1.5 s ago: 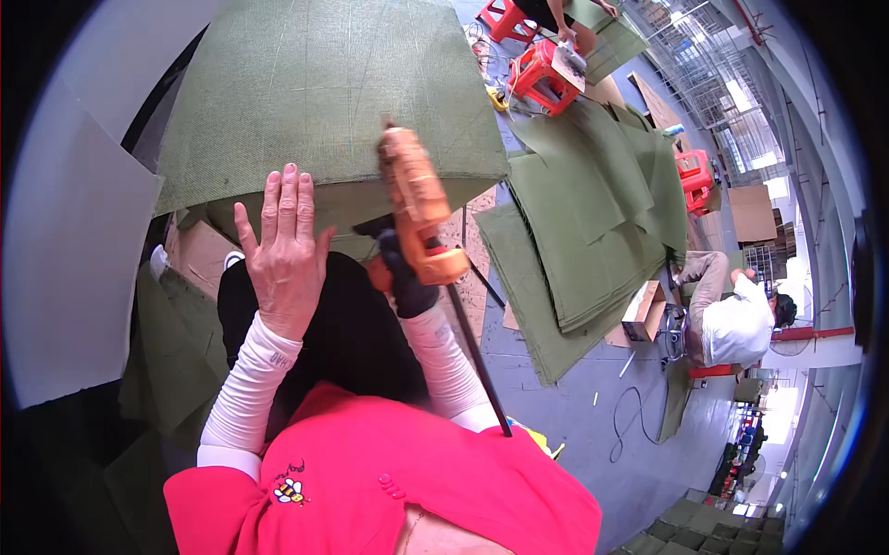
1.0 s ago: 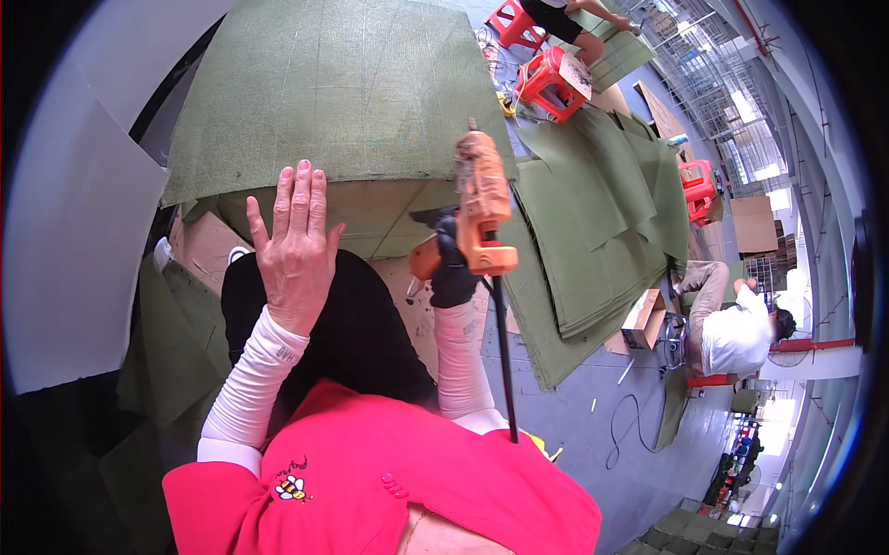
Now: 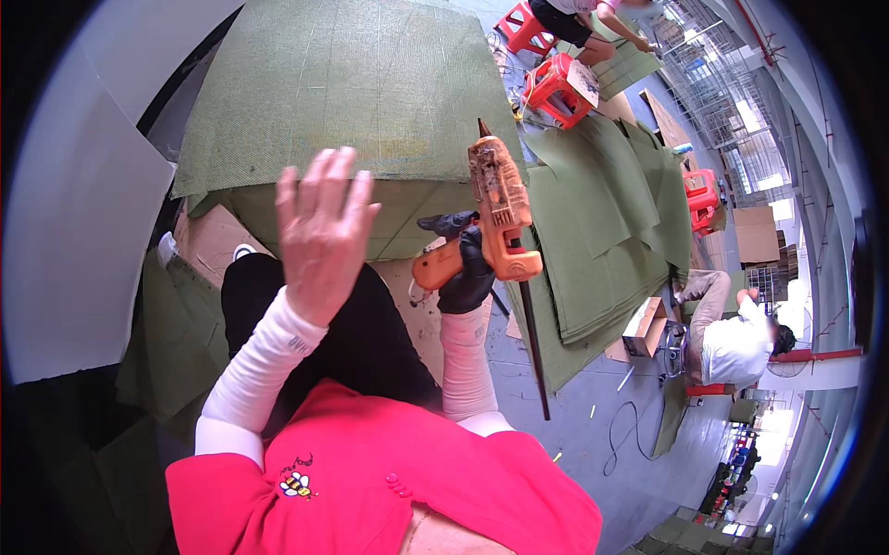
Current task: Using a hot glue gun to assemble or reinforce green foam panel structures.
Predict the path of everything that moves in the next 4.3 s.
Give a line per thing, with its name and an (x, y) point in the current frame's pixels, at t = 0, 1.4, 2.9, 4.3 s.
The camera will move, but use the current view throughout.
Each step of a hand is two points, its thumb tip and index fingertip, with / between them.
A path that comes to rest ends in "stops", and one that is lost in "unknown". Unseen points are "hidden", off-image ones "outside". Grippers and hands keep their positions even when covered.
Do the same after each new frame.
orange hot glue gun: (500, 208) (542, 229) (532, 125) (560, 195)
green panel-covered box: (347, 118) (356, 124) (367, 119) (361, 121)
left hand: (364, 211)/(365, 173) (199, 179)/(203, 163) (179, 182)/(183, 166) (184, 181)/(192, 164)
right hand: (458, 241)/(459, 225) (507, 233)/(520, 221) (548, 139)/(520, 146) (580, 198)/(549, 194)

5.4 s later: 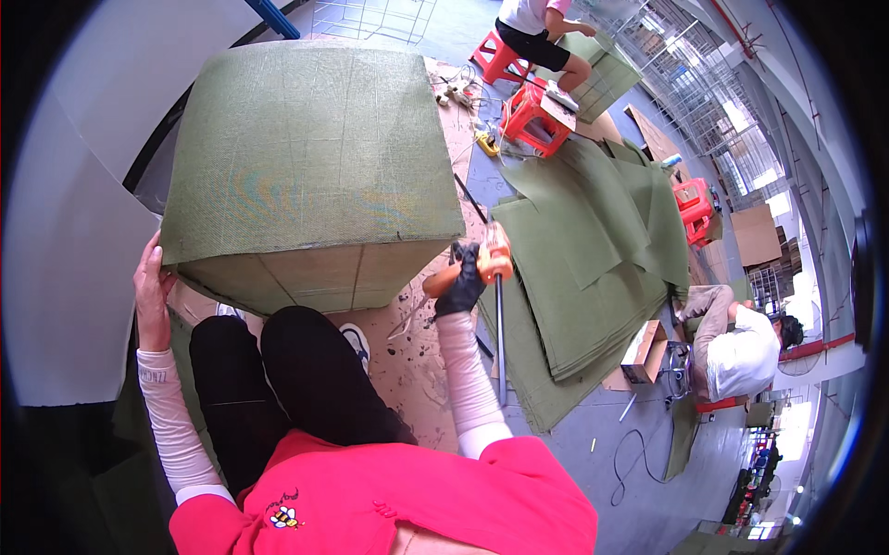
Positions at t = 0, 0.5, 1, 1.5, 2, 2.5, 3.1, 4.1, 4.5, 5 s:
orange hot glue gun: (489, 259) (492, 191) (524, 173) (483, 184) (460, 237) (491, 177) (394, 268) (423, 288) (430, 278) (432, 274)
green panel-covered box: (314, 173) (315, 157) (315, 165) (305, 159) (305, 165) (297, 164) (305, 166) (283, 182) (277, 183) (274, 186)
left hand: (153, 247)/(164, 229) (206, 255)/(201, 236) (282, 304)/(252, 238) (292, 303)/(273, 248) (289, 292)/(276, 242) (289, 291)/(278, 243) (284, 292)/(278, 245) (244, 229)/(253, 216) (244, 211)/(252, 196) (243, 210)/(250, 196)
right hand: (469, 246)/(471, 242) (469, 184)/(465, 186) (521, 208)/(514, 192) (486, 205)/(466, 195) (481, 269)/(453, 272) (494, 194)/(491, 179) (415, 269)/(410, 249) (396, 324)/(391, 305) (401, 312)/(396, 297) (403, 306)/(400, 295)

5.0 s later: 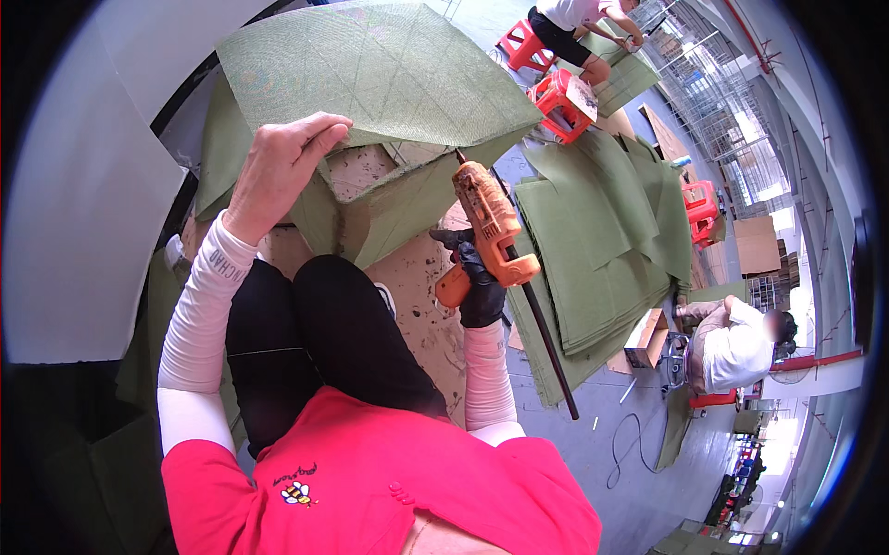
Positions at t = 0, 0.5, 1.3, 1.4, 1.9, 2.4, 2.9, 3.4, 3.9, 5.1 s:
orange hot glue gun: (490, 222) (496, 218) (487, 223) (482, 226) (506, 207) (504, 217) (501, 220) (495, 224) (486, 228) (504, 219)
right hand: (462, 249)/(458, 239) (466, 244)/(469, 230) (460, 255)/(462, 242) (454, 261)/(457, 247) (485, 236)/(480, 229) (484, 246)/(476, 239) (479, 251)/(475, 243) (471, 255)/(468, 245) (465, 264)/(462, 253) (482, 248)/(482, 238)

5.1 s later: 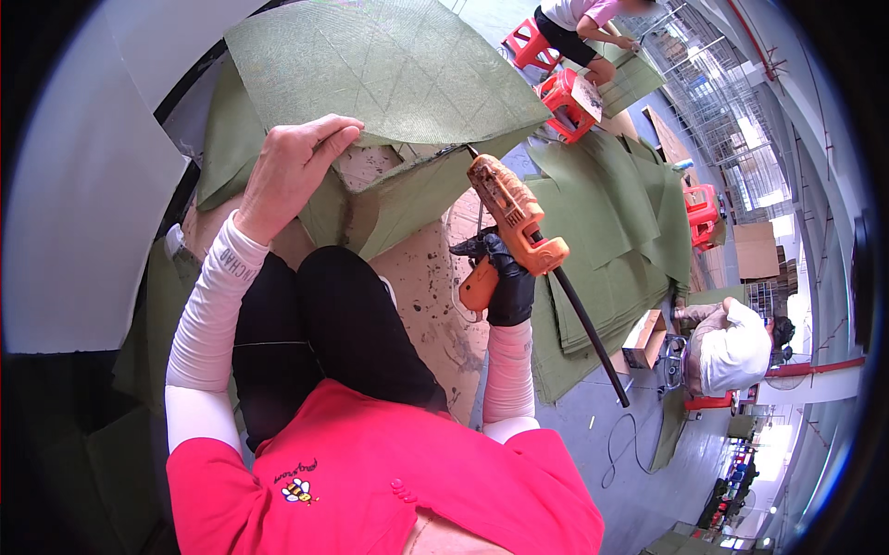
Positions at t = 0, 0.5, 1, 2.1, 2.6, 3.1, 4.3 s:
orange hot glue gun: (511, 215) (496, 224) (486, 228) (454, 246) (442, 250) stops
right hand: (488, 243)/(489, 234) (474, 258)/(476, 245) (459, 266)/(460, 252) (433, 290)/(434, 273) (423, 299)/(426, 286) (417, 308)/(418, 291) (417, 306)/(416, 291)

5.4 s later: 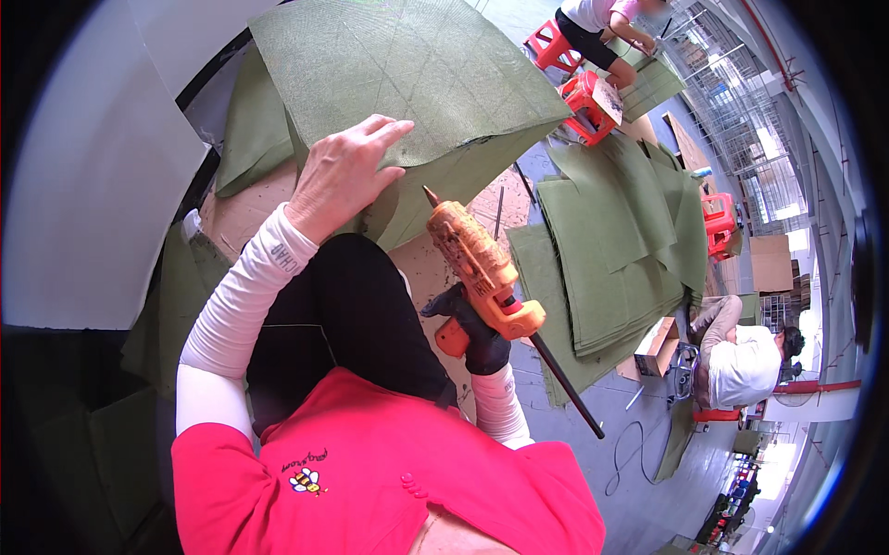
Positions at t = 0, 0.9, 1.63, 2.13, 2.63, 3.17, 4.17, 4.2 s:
orange hot glue gun: (476, 266) (452, 247) (433, 253) (435, 249) (440, 248) (417, 248) (463, 247) (458, 246)
left hand: (392, 170)/(409, 122) (352, 141)/(358, 134) (328, 157)/(358, 132) (325, 161)/(357, 130) (325, 162)/(354, 134) stops
right hand: (452, 310)/(451, 290) (430, 294)/(423, 280) (412, 299)/(415, 276) (411, 303)/(417, 284) (416, 304)/(414, 282) (401, 305)/(393, 285) (429, 290)/(430, 270) (427, 290)/(427, 270)

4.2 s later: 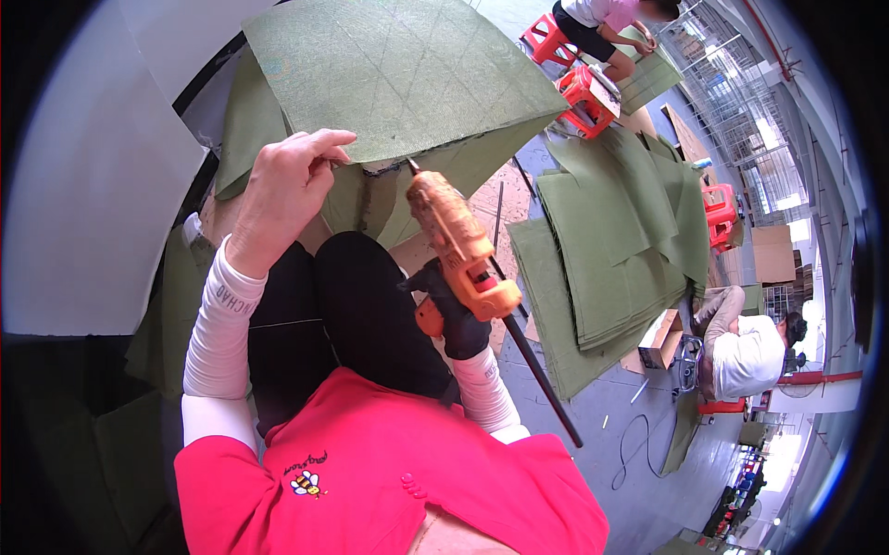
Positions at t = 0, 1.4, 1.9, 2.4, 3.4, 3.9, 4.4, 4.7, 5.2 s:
orange hot glue gun: (457, 241) (479, 228) (518, 251) (489, 300) (472, 309) stops
green panel-covered box: (397, 108) (403, 109) (412, 109) (420, 108) (411, 105) (405, 100) (400, 99) (398, 99) (393, 98)
left hand: (320, 163)/(349, 134) (315, 160)/(347, 126) (314, 161)/(339, 134) (311, 185)/(329, 167) (322, 207)/(336, 188) (329, 216)/(339, 197) (333, 217)/(345, 197) (336, 218)/(349, 196) unknown
right hand: (427, 286)/(427, 266) (447, 265)/(450, 250) (500, 272)/(497, 257) (491, 293)/(472, 282) (545, 215)/(538, 205) (477, 151)/(493, 108) (488, 146)/(526, 100) (441, 154)/(469, 86) (550, 151)/(539, 101)

